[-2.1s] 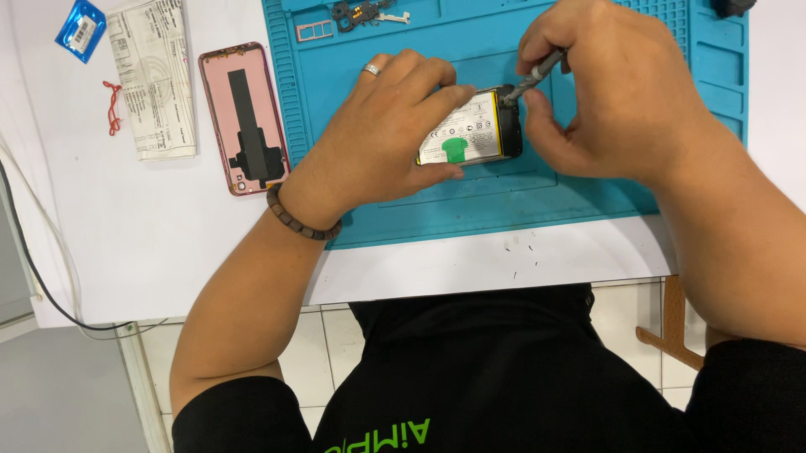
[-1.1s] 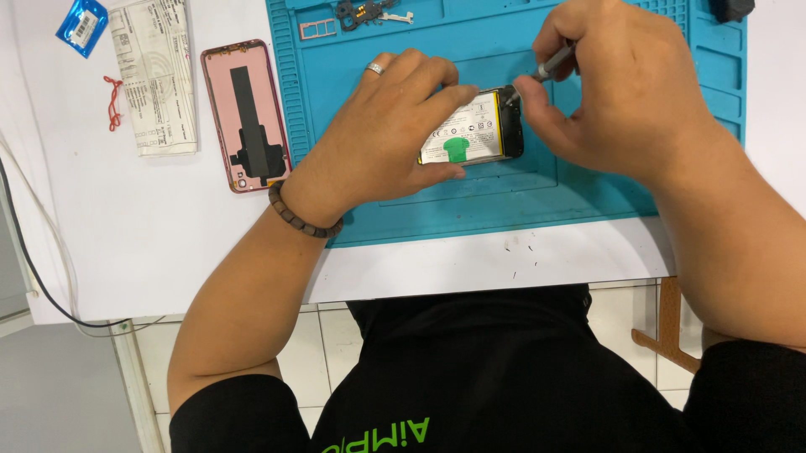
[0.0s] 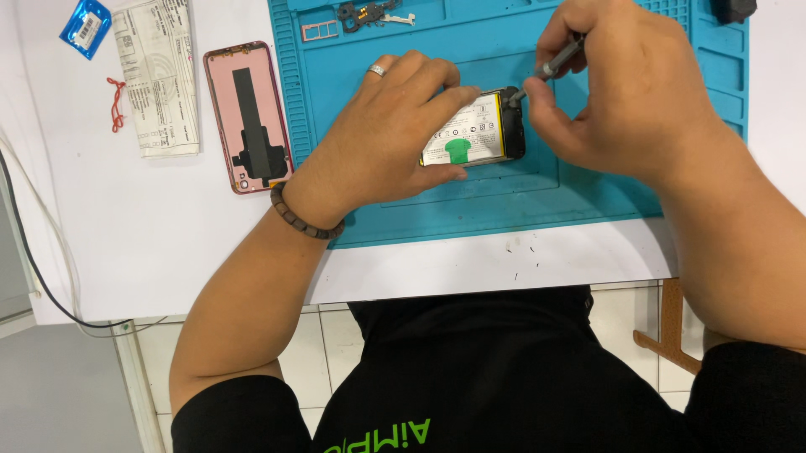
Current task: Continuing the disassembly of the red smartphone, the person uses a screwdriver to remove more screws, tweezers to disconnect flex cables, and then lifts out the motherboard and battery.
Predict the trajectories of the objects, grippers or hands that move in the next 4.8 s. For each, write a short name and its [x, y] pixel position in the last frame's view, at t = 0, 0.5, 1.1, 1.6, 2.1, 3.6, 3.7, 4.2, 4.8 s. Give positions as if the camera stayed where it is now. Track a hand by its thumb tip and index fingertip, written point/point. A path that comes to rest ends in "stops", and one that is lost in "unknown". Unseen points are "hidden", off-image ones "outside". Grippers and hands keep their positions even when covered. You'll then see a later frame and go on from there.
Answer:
gray precision screwdriver: [555, 64] [559, 59] [577, 43] [570, 46] [567, 56] [557, 64] [565, 58] [555, 64] [554, 65]
left hand: [463, 188]/[476, 99] [478, 126]/[468, 122] [370, 29]/[368, 21] [468, 150]/[460, 92] [465, 156]/[462, 98] stops
right hand: [537, 89]/[552, 59] [534, 72]/[595, 37] [555, 59]/[575, 39] [547, 58]/[569, 32] [526, 62]/[574, 41] [532, 101]/[559, 73] [524, 86]/[573, 58] [545, 99]/[550, 68] [551, 99]/[552, 69]

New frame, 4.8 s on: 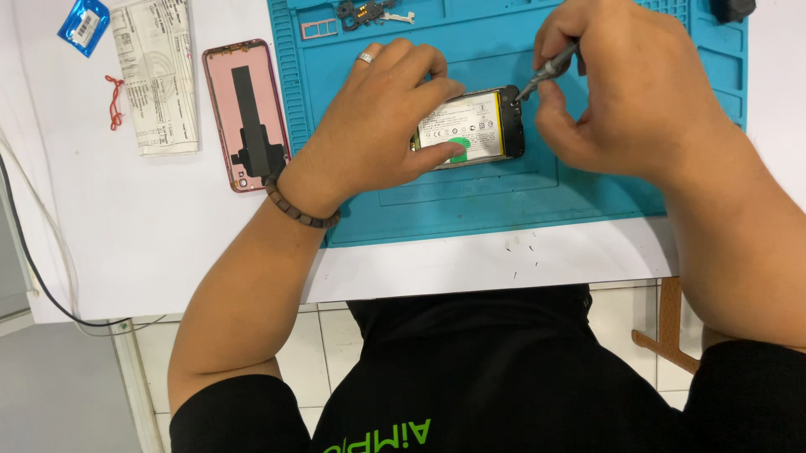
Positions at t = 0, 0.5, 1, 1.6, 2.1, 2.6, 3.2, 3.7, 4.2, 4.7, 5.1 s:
gray precision screwdriver: [554, 64] [559, 63] [564, 55] [565, 55] [565, 56] [564, 56] [566, 57] [573, 52] [578, 34] [583, 38] [581, 50]
left hand: [463, 157]/[461, 98] [463, 157]/[462, 98] [462, 158]/[462, 97] [463, 156]/[461, 98] [464, 188]/[466, 94] [464, 182]/[474, 94] [461, 181]/[474, 97] [476, 161]/[474, 95] [444, 83]/[427, 97] [373, 25]/[380, 24] [447, 106]/[438, 68]
right hand: [550, 98]/[552, 68] [541, 85]/[563, 72] [521, 72]/[574, 51] [531, 70]/[577, 45] [525, 71]/[579, 41] [520, 76]/[571, 46] [523, 74]/[577, 37] [556, 74]/[591, 26] [553, 41]/[625, 14] [565, 38]/[590, 35] [568, 60]/[583, 40]

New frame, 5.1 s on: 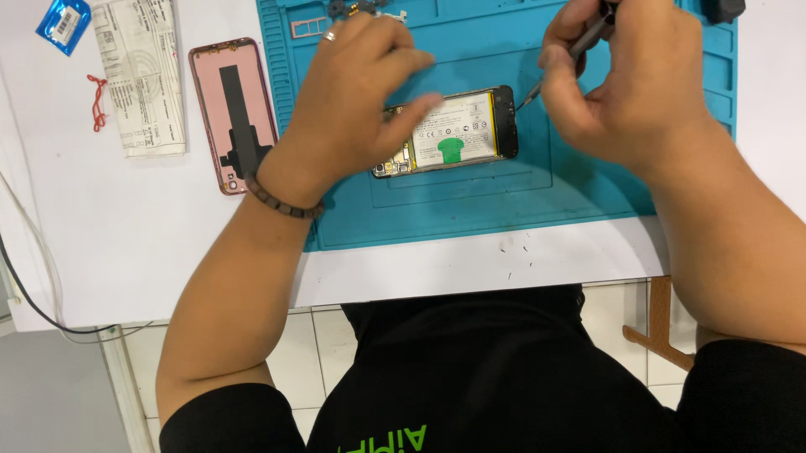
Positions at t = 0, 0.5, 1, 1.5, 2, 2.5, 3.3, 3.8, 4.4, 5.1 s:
gray precision screwdriver: [574, 53] [565, 52] [562, 65] [553, 75] [551, 77] [557, 68] [563, 64] [562, 65] [567, 62] [558, 64]
left hand: [440, 109]/[430, 70] [460, 185]/[472, 102] [460, 185]/[470, 105] [462, 185]/[472, 103] [460, 184]/[473, 100] [462, 183]/[476, 95] [461, 180]/[480, 83] stops
right hand: [561, 62]/[576, 42] [548, 66]/[558, 43] [518, 82]/[571, 55] [545, 108]/[553, 74] [541, 85]/[558, 63] [533, 77]/[568, 53] [551, 75]/[568, 57] [526, 71]/[574, 50] [517, 75]/[579, 44] [525, 73]/[565, 50]

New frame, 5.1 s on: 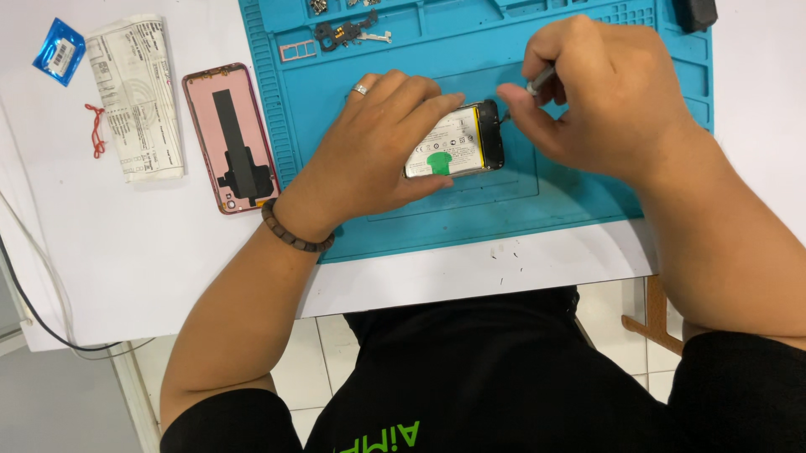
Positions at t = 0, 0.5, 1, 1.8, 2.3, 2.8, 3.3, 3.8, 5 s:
gray precision screwdriver: [536, 83] [539, 82] [533, 92] [552, 88] [554, 88] [555, 81] [563, 72] [554, 93] [546, 118]
left hand: [451, 197]/[460, 108] [451, 198]/[459, 113] [453, 194]/[465, 110] [447, 193]/[458, 112] [462, 168]/[460, 126] [349, 55]/[346, 64] [350, 50]/[354, 47] [447, 197]/[452, 112] [446, 195]/[451, 123]
right hand: [506, 92]/[541, 71] [505, 90]/[544, 73] [489, 103]/[538, 75] [528, 106]/[561, 72] [535, 97]/[594, 67] [537, 85]/[601, 63] [550, 77]/[602, 53] [539, 99]/[567, 72] [522, 130]/[557, 124]

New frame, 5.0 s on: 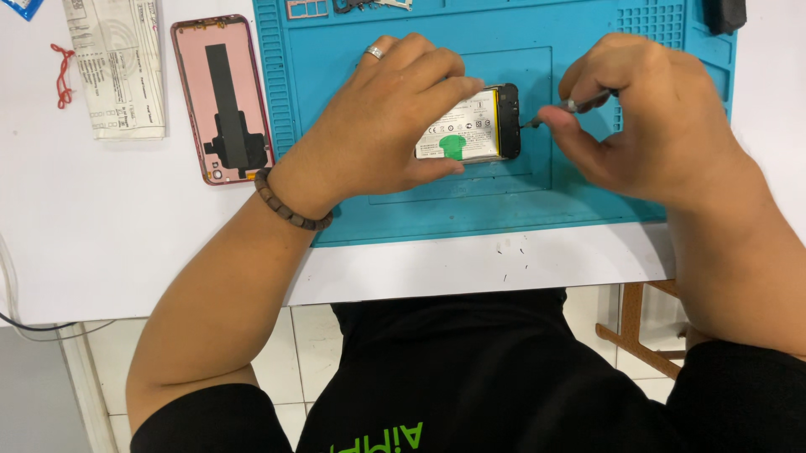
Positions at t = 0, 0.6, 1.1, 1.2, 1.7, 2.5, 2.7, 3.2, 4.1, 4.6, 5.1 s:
gray precision screwdriver: [576, 106] [586, 99] [577, 107] [581, 103] [579, 102] [579, 98] [585, 93] [582, 95] [582, 94] [587, 88] [587, 90]
right hand: [547, 118]/[588, 112] [549, 111]/[601, 105] [557, 130]/[584, 99] [541, 125]/[601, 87] [568, 126]/[595, 86] [553, 127]/[589, 81] [541, 115]/[608, 77] [545, 123]/[592, 87] [552, 109]/[596, 78] [542, 108]/[609, 70] [538, 122]/[606, 72]

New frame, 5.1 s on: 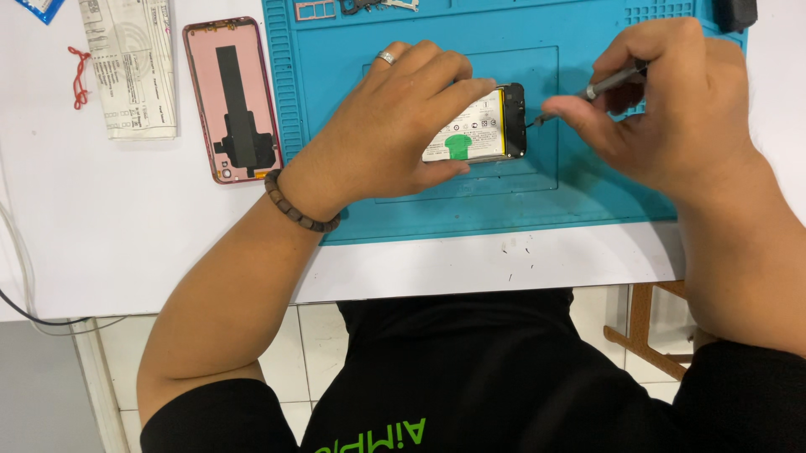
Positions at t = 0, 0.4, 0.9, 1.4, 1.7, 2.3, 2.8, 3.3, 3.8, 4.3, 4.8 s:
gray precision screwdriver: [593, 91] [590, 95] [601, 88] [593, 83] [619, 64] [586, 99] [578, 129] [567, 133] [577, 127] stops
left hand: [465, 180]/[493, 94] [465, 180]/[493, 96] [470, 181]/[491, 94] [483, 118]/[468, 137] [389, 11]/[381, 21] [478, 189]/[503, 98] [471, 180]/[497, 98] stops
right hand: [543, 122]/[612, 72] [548, 123]/[610, 71] [579, 101]/[625, 63] [574, 87]/[651, 60] [596, 69]/[669, 47] [575, 106]/[602, 75] [533, 141]/[594, 118] [569, 152]/[580, 142] [554, 133]/[593, 128] [534, 145]/[597, 119] [539, 159]/[583, 120]

